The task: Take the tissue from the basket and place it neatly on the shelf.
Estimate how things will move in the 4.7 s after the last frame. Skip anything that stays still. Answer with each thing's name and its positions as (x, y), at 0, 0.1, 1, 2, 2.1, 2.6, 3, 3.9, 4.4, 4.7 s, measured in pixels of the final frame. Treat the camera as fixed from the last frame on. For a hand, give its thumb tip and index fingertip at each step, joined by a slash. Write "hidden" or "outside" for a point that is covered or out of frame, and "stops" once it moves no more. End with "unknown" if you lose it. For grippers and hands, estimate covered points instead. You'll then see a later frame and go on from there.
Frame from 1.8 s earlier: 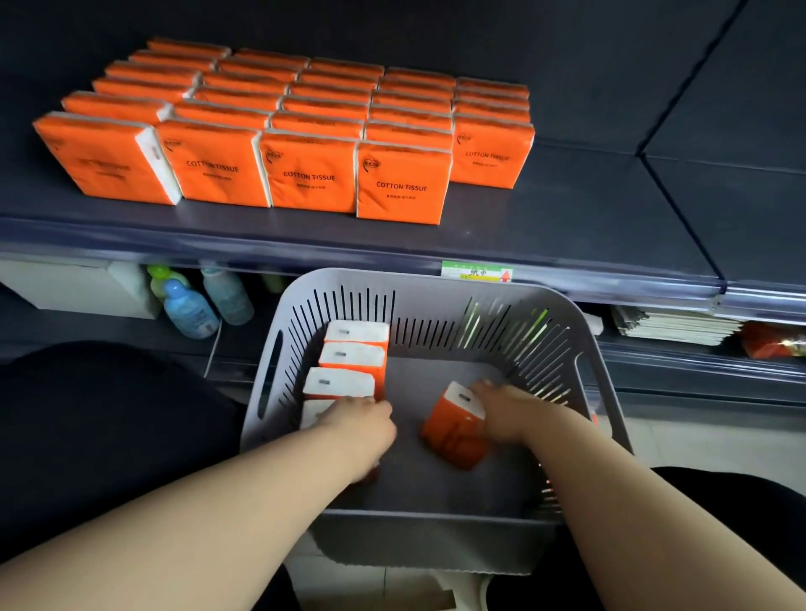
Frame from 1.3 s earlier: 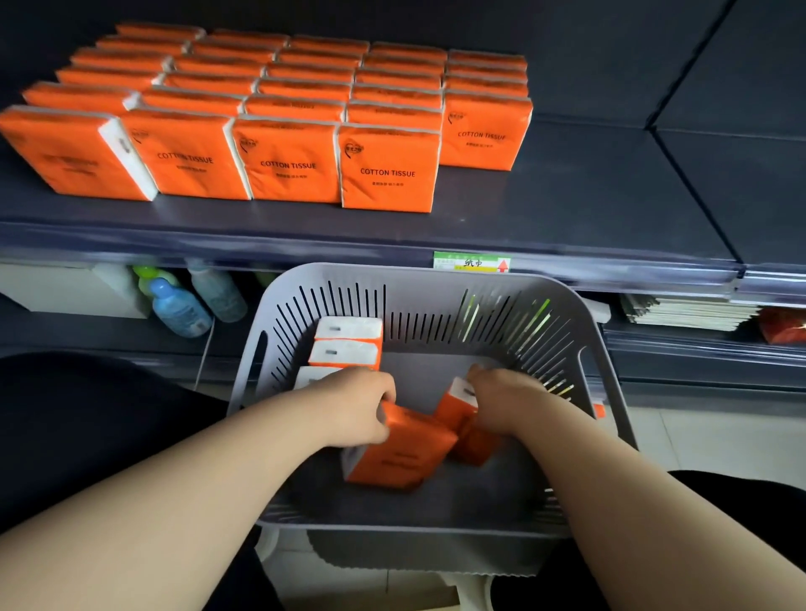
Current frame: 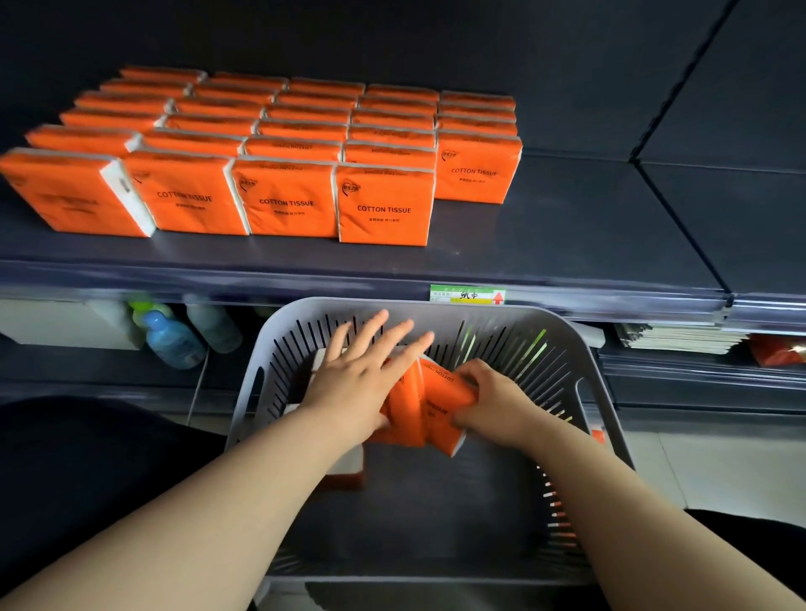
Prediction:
orange tissue pack: (443, 406) (443, 407) (479, 319) (488, 179) (484, 182) (480, 184) (486, 165) stops
orange tissue pack: (401, 406) (400, 407) (429, 338) (456, 237) (458, 233) (457, 241) (512, 208) (490, 219) (490, 213) (481, 215)
left hand: (389, 414)/(428, 326) (389, 411)/(430, 338) (400, 324)/(413, 279) (420, 232)/(422, 177) (421, 228)/(423, 172) (422, 234)/(422, 177) (481, 193)/(479, 136) (475, 201)/(473, 128) (476, 219)/(475, 130) (419, 295)/(411, 206)
right hand: (450, 415)/(448, 375) (449, 413)/(449, 377) (486, 344)/(481, 311) (512, 178)/(516, 146) (510, 176)/(515, 143) (513, 180)/(525, 151) (548, 177)/(557, 148) (534, 219)/(530, 186) (530, 228)/(522, 162) (469, 306)/(449, 242)

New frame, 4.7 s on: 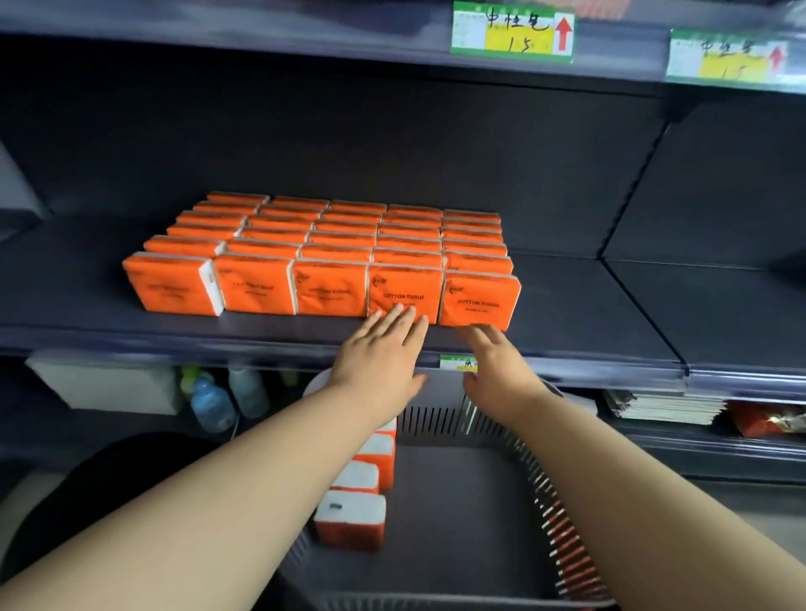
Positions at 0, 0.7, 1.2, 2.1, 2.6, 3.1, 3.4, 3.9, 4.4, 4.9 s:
orange tissue pack: (350, 518) (350, 518) (350, 520) (384, 517) (406, 532) (429, 523) (428, 530) stops
orange tissue pack: (358, 477) (358, 477) (358, 477) (344, 479) (362, 486) (385, 486) (423, 482) (421, 476) (402, 481) (408, 489)
left hand: (434, 361)/(428, 296) (367, 456)/(379, 406) (362, 444)/(374, 401) (328, 437)/(340, 417) (332, 456)/(339, 448) (353, 462)/(362, 453) (380, 476)/(403, 460) (409, 470)/(410, 454) (384, 490)/(389, 455) (380, 507)/(379, 478)
right hand: (472, 371)/(455, 322) (382, 496)/(381, 451) (352, 518)/(363, 462) (418, 504)/(410, 467) (431, 508)/(423, 483) (455, 510)/(446, 491) (452, 518)/(450, 493) (456, 507)/(453, 490) (449, 513)/(447, 492) (450, 519)/(446, 495)

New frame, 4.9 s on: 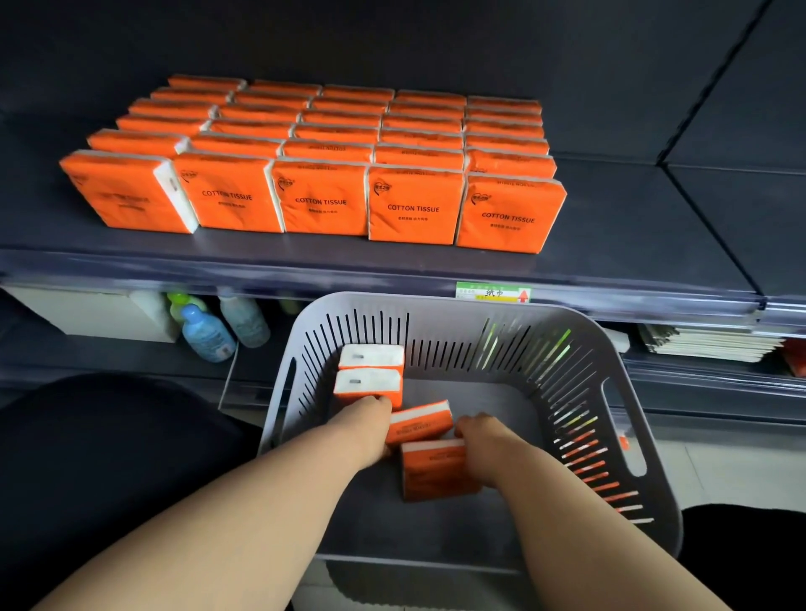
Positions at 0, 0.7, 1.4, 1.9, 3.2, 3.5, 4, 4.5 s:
orange tissue pack: (438, 469) (464, 431) (582, 255) (651, 122) (572, 130) (578, 111) stops
orange tissue pack: (417, 423) (441, 376) (456, 285) (599, 254) (645, 243) (671, 176) (599, 129) (572, 146)
left hand: (386, 443)/(385, 413) (413, 391)/(415, 357) (435, 282)/(428, 233) (568, 241)/(579, 187) (621, 234)/(641, 197) (637, 170)/(645, 140) (591, 115)/(581, 95) (547, 124)/(540, 88)
right hand: (461, 457)/(457, 431) (494, 434)/(481, 409) (630, 261)/(649, 216) (689, 117)/(707, 95) (619, 126)/(611, 98) (637, 91)/(629, 67) (653, 103)/(628, 79) (625, 143)/(615, 108)

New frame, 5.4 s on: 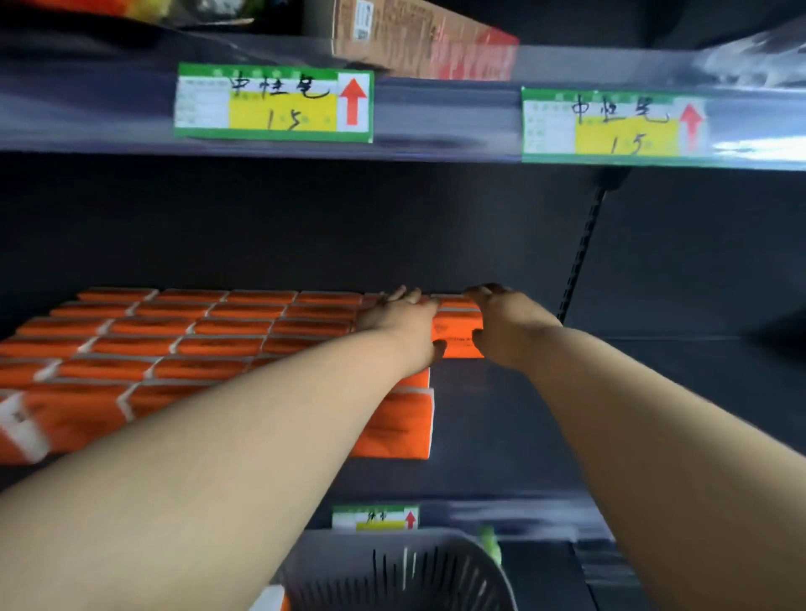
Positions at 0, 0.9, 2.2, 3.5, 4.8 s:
orange tissue pack: (259, 603) (259, 603) (259, 603) outside (370, 600)
left hand: (446, 335)/(438, 286) outside/(234, 528) outside/(171, 576) outside outside
right hand: (486, 330)/(466, 285) (267, 593)/(275, 491) outside/(248, 598) outside outside/(414, 564)

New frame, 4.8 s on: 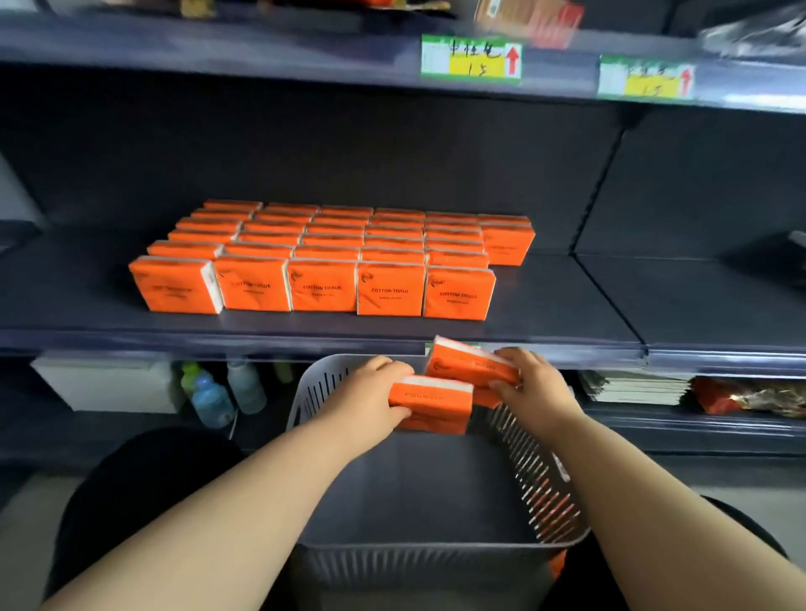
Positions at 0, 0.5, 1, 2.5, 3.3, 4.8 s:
orange tissue pack: (431, 404) (471, 344) (528, 299) (566, 279) (523, 265) (526, 259)
orange tissue pack: (471, 368) (540, 306) (551, 254) (522, 237) stops
left hand: (411, 407)/(416, 370) (454, 349)/(448, 306) (511, 301)/(511, 264) (544, 277)/(551, 244) (515, 255)/(508, 237) (525, 312)/(519, 275)
right hand: (493, 384)/(493, 354) (565, 319)/(571, 289) (578, 255)/(575, 231) (549, 242)/(551, 228) (558, 256)/(548, 244) (548, 290)/(527, 264)

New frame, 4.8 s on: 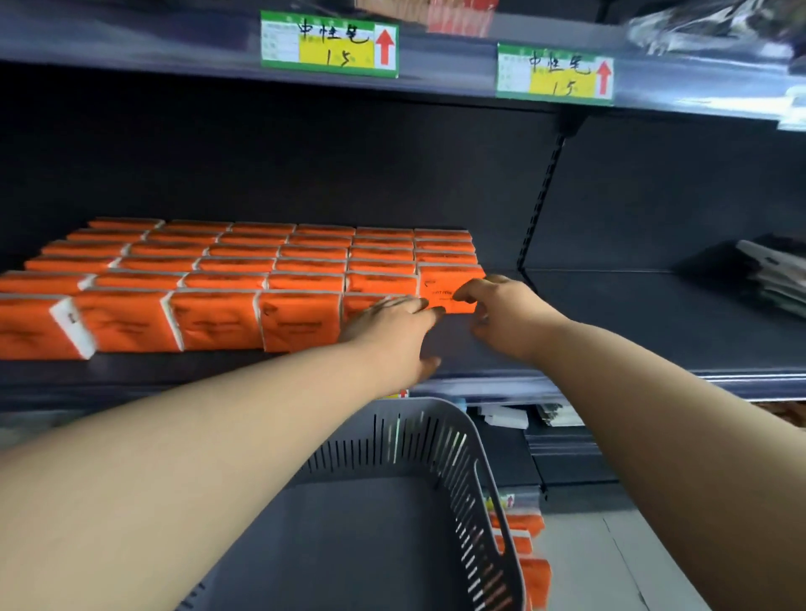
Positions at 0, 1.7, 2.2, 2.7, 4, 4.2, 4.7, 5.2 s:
orange tissue pack: hidden hidden hidden hidden (597, 413) (517, 358) (364, 351) (405, 371)
orange tissue pack: hidden (537, 554) (547, 560) (543, 555) (628, 486) (565, 452) (467, 408) (485, 320)
left hand: (444, 353)/(440, 306) (543, 523)/(540, 523) (520, 546)/(513, 530) (509, 540)/(509, 528) (543, 422)/(574, 377) (470, 375)/(486, 325) (328, 361)/(336, 317) (369, 368)/(383, 327)
right hand: (474, 323)/(452, 292) (544, 574)/(537, 552) (543, 586)/(538, 564) (534, 564)/(532, 565) (644, 483)/(629, 443) (585, 448)/(583, 403) (510, 396)/(511, 351) (527, 320)/(537, 287)

